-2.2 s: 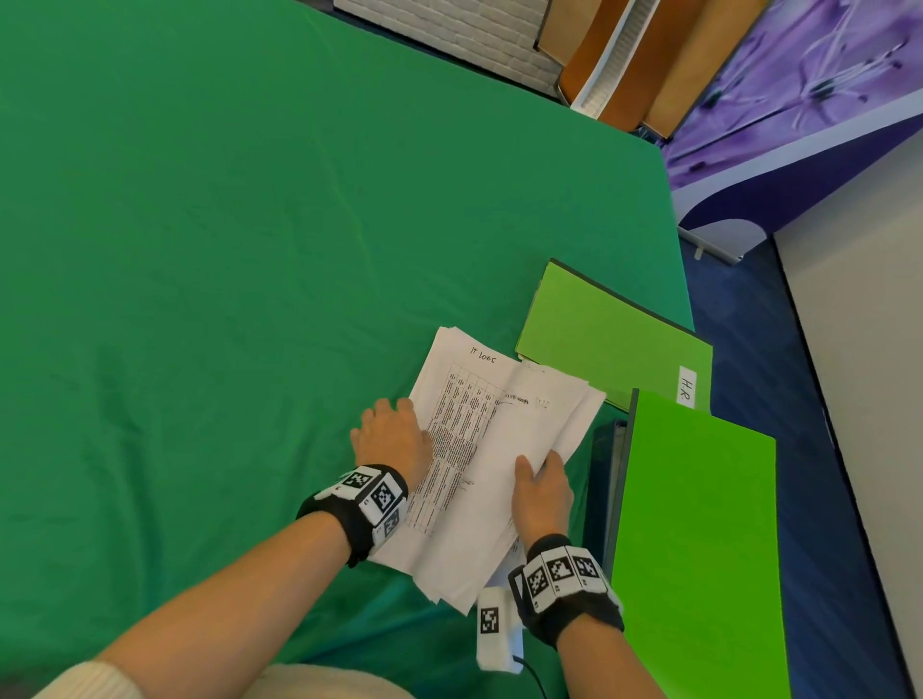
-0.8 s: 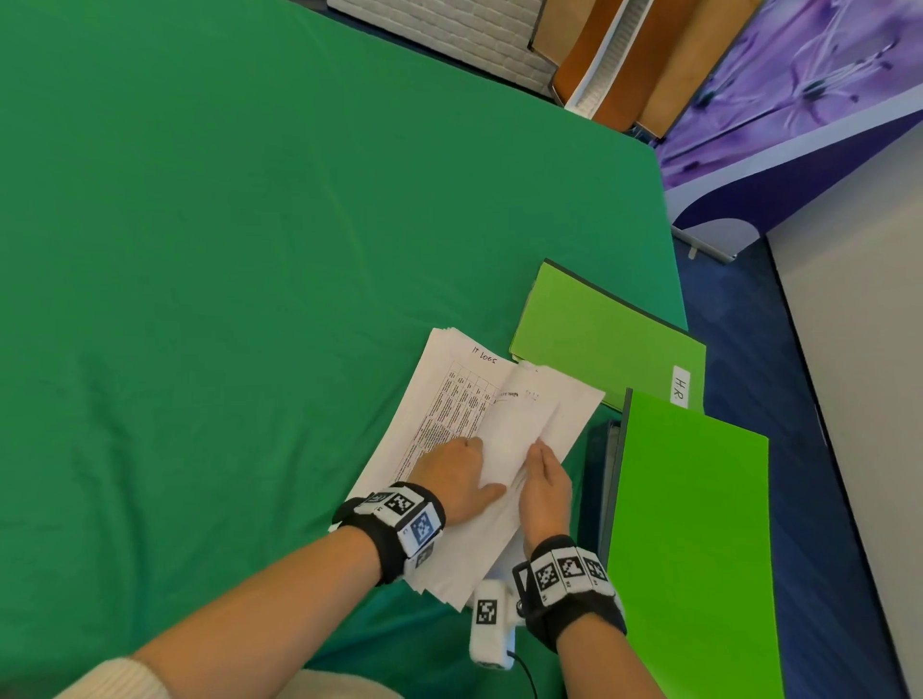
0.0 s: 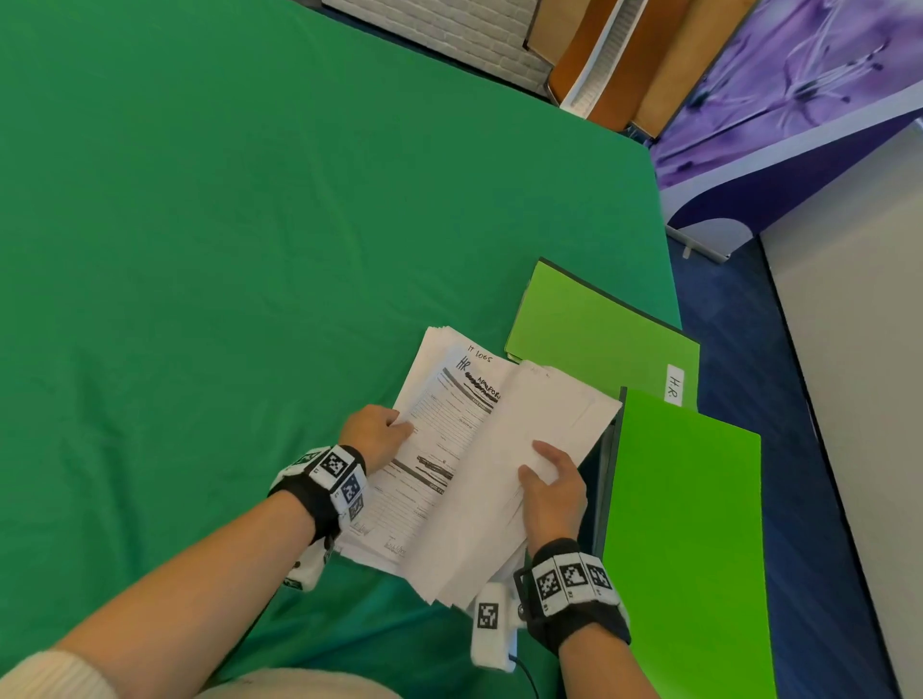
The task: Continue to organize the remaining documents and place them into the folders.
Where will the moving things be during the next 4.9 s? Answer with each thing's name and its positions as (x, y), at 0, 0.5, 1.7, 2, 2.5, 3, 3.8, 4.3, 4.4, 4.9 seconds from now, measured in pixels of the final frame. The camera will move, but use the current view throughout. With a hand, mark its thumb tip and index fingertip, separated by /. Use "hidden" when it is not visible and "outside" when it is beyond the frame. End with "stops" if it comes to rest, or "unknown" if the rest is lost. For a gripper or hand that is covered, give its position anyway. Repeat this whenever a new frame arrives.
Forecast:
stack of printed papers: (469, 468) (473, 458) (431, 445) (431, 445) (431, 445) (431, 445) (431, 445) (431, 445) (431, 445) (455, 453)
HR form sheet: (440, 440) (477, 400) (528, 379) (747, 502) outside outside (708, 541) hidden hidden hidden
unlabelled bright green folder: (687, 545) (687, 545) (687, 545) (687, 545) (691, 546) (672, 543) (723, 588) (660, 543) (665, 525) (665, 525)
left hand: (410, 424)/(401, 432) (501, 495)/(447, 474) (474, 359)/(502, 350) (636, 470)/(628, 445) (811, 598)/(723, 514) (782, 585)/(706, 508) (816, 519)/(761, 535) (655, 520)/(629, 500) (610, 488)/(590, 479) (415, 468)/(372, 449)
right hand: (528, 467)/(536, 443) (535, 455)/(556, 433) (605, 439)/(583, 433) (858, 589)/(835, 589) outside outside (753, 556)/(742, 573) (858, 544)/(837, 554) (796, 529)/(784, 531) (495, 511)/(496, 495)

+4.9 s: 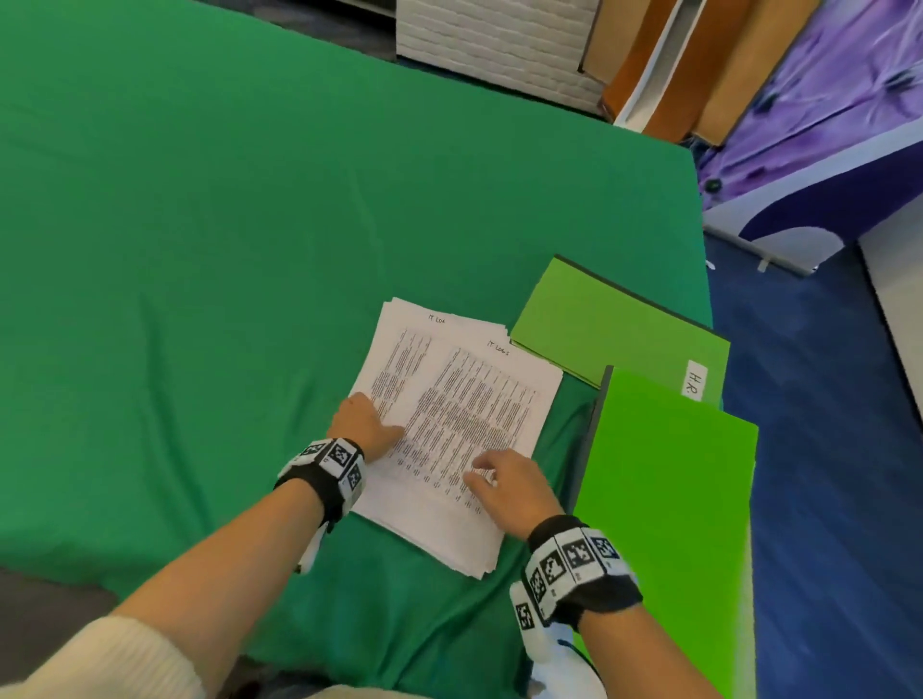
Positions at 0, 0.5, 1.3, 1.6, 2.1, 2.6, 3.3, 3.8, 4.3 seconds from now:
stack of printed papers: (447, 425) (430, 405) (427, 419) (440, 409) (448, 413) (453, 436) (450, 429) (452, 431) (457, 435)
left hand: (403, 431)/(368, 412) (445, 431)/(459, 427) (412, 305)/(409, 313) (439, 395)/(443, 395) (450, 397)/(458, 424) (435, 331)/(449, 309) (449, 332)/(451, 370) (437, 356)/(451, 341) (452, 320)/(452, 314)
right hand: (463, 468)/(472, 459) (473, 418)/(498, 402) (459, 407)/(461, 388) (455, 371)/(438, 394) (463, 391)/(457, 407) (497, 426)/(506, 400) (489, 423)/(499, 382) (476, 432)/(496, 410) (488, 426)/(516, 383)

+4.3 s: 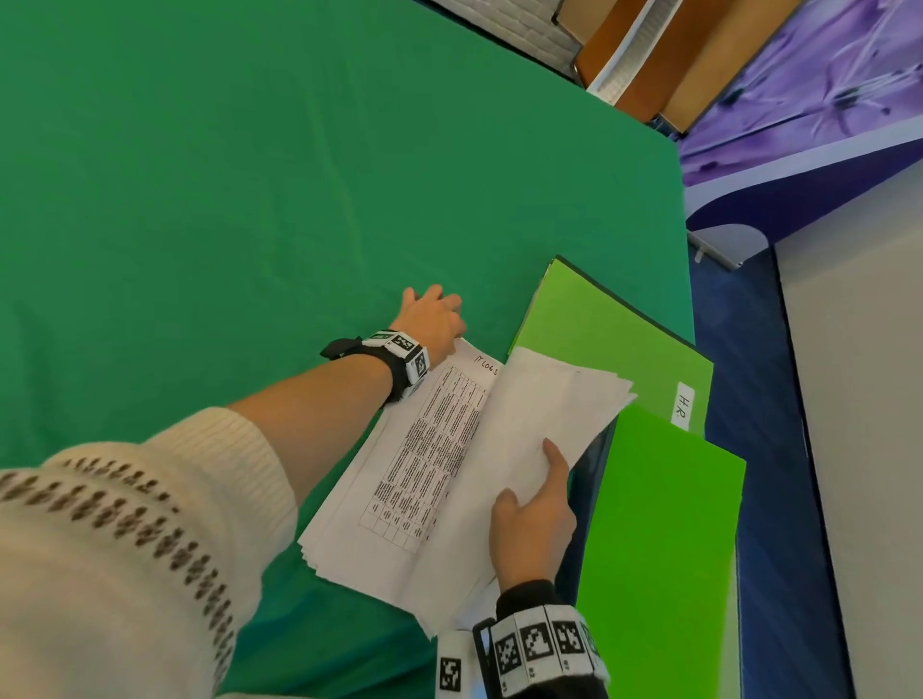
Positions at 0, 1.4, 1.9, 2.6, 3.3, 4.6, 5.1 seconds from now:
left hand: (456, 341)/(454, 332) (405, 415)/(387, 421) (461, 443)/(452, 429) (462, 416)/(439, 442) (443, 426)/(445, 444) (516, 460)/(483, 454) (467, 425)/(463, 445)
right hand: (515, 491)/(546, 439) (499, 492)/(493, 488) (494, 483)/(493, 487) (498, 474)/(498, 494) (516, 471)/(509, 466) (503, 476)/(475, 466) (496, 462)/(497, 456)

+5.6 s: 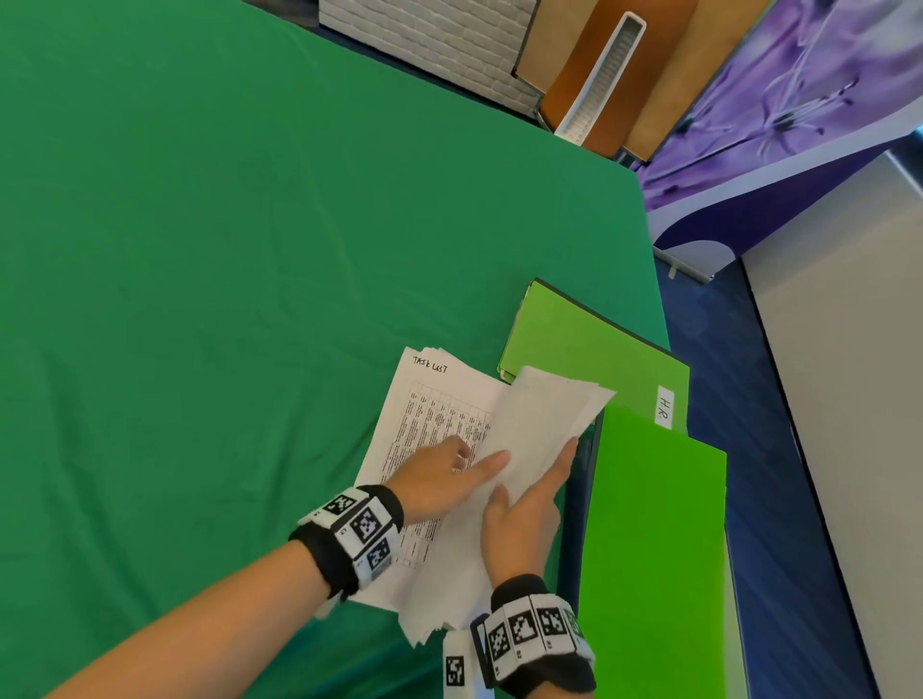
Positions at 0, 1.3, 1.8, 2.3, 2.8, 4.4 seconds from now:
stack of printed papers: (461, 476) (428, 564) stops
bundle of IT logs sheets: hidden (556, 387) (539, 426) (540, 438) (550, 432) hidden
left hand: (510, 452)/(479, 455) (476, 397)/(469, 346) (500, 362)/(468, 299) (557, 300)/(530, 314) (518, 380)/(518, 337) (541, 381)/(501, 343)
right hand: (499, 479)/(570, 438) (561, 466)/(594, 424) (585, 455)/(625, 419) (590, 455)/(644, 431) (579, 462)/(615, 430) unknown

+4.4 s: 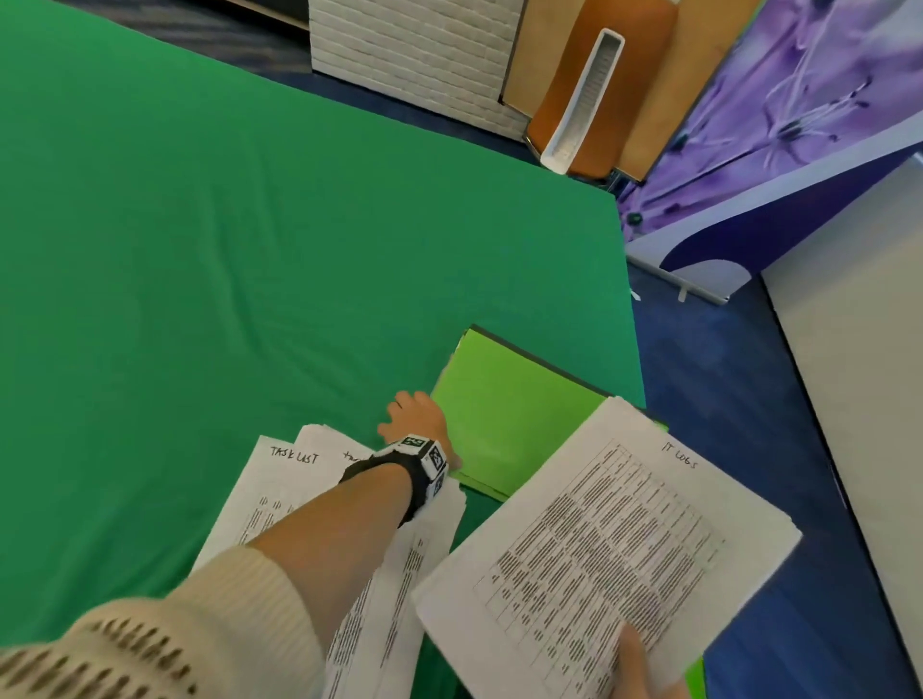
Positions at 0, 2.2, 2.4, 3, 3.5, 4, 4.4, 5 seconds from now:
bundle of IT logs sheets: hidden hidden (623, 642) (568, 694) (499, 659) (296, 584) (333, 690) hidden
green folder labelled IT: hidden (350, 474) (313, 524) (269, 550) outside outside outside (208, 677)
green folder labelled HR: (519, 408) (445, 329) stops
left hand: (462, 459)/(416, 411) (211, 471)/(203, 426) (178, 535)/(166, 507) (307, 599)/(284, 517) (243, 514)/(208, 530) (182, 476)/(171, 495) (202, 468)/(205, 478) (239, 572)/(203, 546)

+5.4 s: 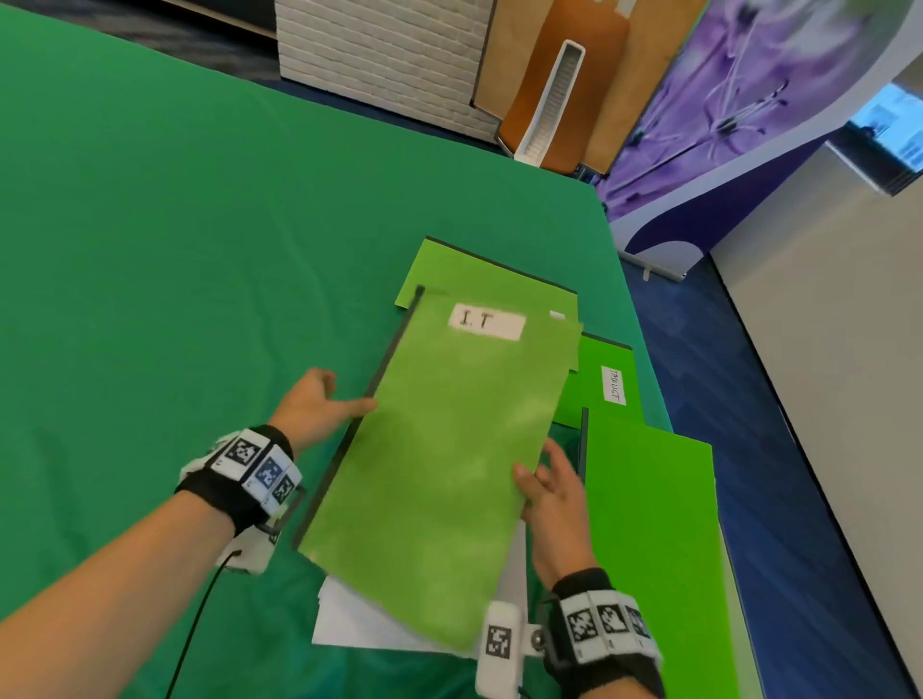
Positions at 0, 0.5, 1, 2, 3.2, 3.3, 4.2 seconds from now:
stack of printed papers: (368, 620) (368, 620) (368, 620) (368, 620) (448, 502) (444, 502) (441, 495)
green folder labelled IT: (444, 461) (508, 432) (549, 414) (662, 567) (653, 560) stops
left hand: (377, 398)/(338, 379) (424, 454)/(419, 419) (466, 392)/(454, 384) (586, 541)/(569, 541) (445, 461)/(451, 484) (448, 470)/(458, 504) (439, 466)/(426, 513)
right hand: (519, 473)/(531, 435) (537, 472)/(571, 433) (623, 472)/(655, 446) (704, 582)/(724, 563) (451, 491)/(460, 484) (449, 495)/(454, 492) (440, 490)/(435, 500)

